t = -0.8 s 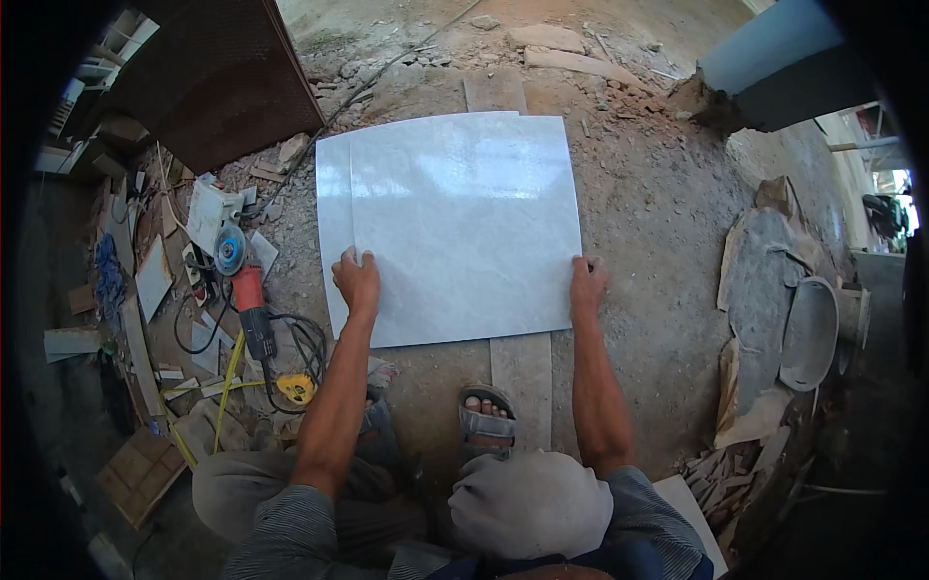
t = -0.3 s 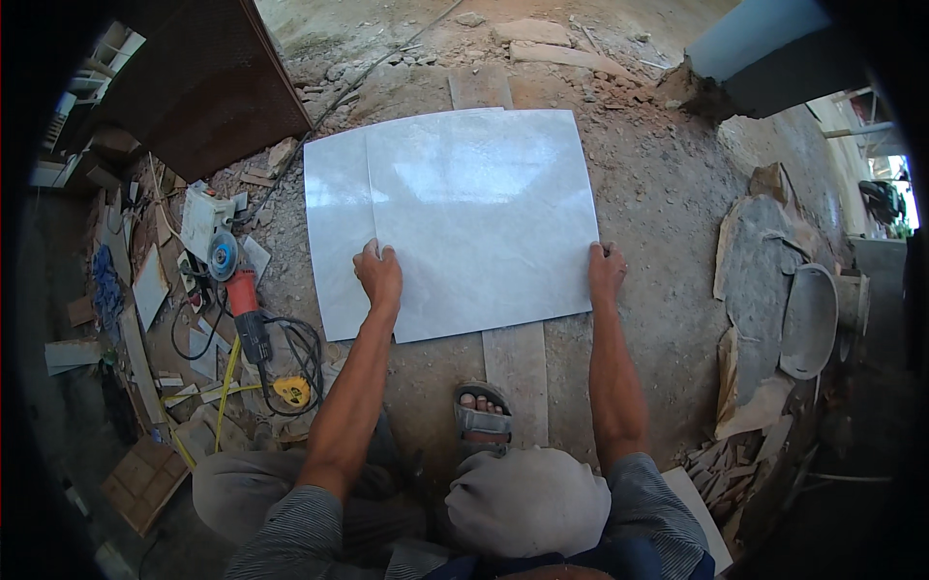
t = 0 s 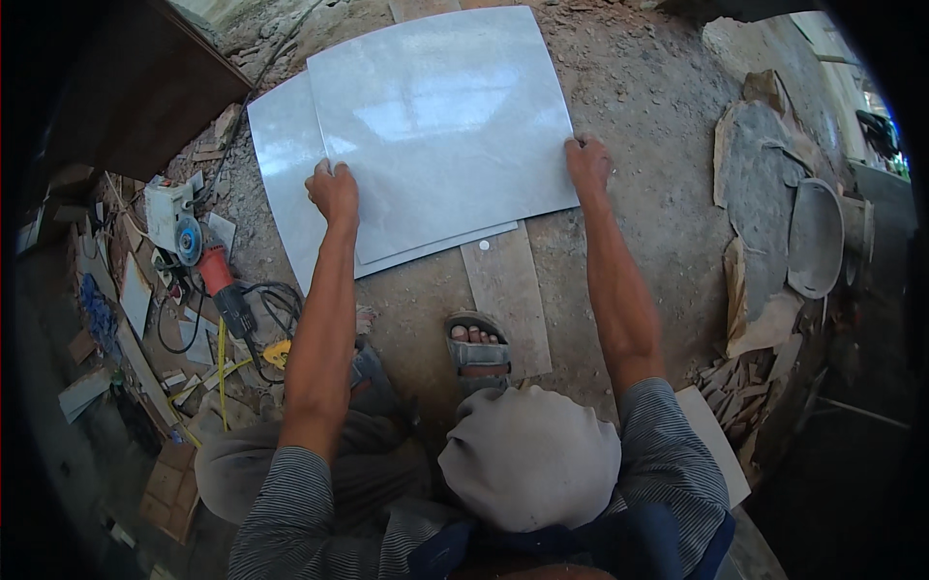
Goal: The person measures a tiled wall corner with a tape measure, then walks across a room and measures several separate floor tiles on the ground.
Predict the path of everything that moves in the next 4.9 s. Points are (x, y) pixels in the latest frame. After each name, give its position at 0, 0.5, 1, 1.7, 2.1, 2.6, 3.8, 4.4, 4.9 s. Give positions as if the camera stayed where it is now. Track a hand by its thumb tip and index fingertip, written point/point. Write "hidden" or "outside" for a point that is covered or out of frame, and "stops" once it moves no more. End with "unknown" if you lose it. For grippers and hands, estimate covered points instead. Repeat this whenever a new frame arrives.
narrow white rectangular tile piece: (144, 370) (144, 370) (144, 370) (144, 370) (144, 370) (144, 370) (149, 376) (146, 365) (107, 400)
left hand: (341, 161)/(327, 158) (353, 164)/(332, 158) (274, 282)/(262, 283) (269, 322)/(271, 310) (288, 283)/(290, 273) (303, 321)/(315, 320) (182, 402)/(175, 410) (175, 401)/(173, 404) (118, 450)/(117, 452)
right hand: (572, 141)/(576, 140) (576, 134)/(578, 130) (542, 278)/(522, 265) (490, 346)/(489, 338) (467, 353)/(471, 357) (471, 342)/(475, 349) (615, 279)/(621, 277) (583, 275)/(591, 278) (518, 203)/(524, 203)

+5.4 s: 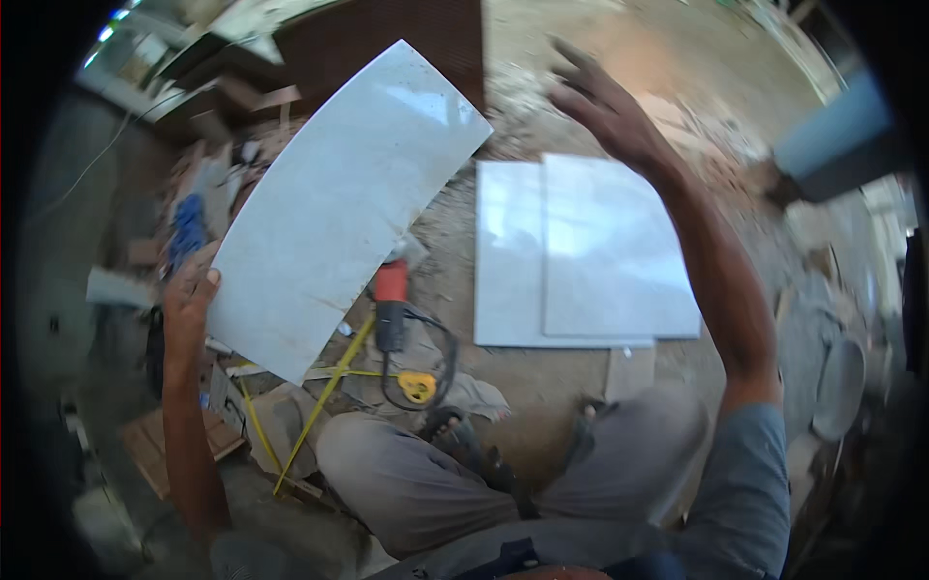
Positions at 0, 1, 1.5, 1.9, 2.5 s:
narrow white rectangular tile piece: (337, 203) (604, 277) (608, 268) stops
left hand: (215, 271)/(221, 246) (588, 173)/(580, 166) (614, 171)/(608, 160) (619, 163)/(615, 156) (618, 161)/(613, 152)
right hand: (554, 91)/(558, 49) (633, 359)/(624, 359) (624, 347)/(611, 354) (625, 339)/(613, 351) (629, 338)/(617, 348)

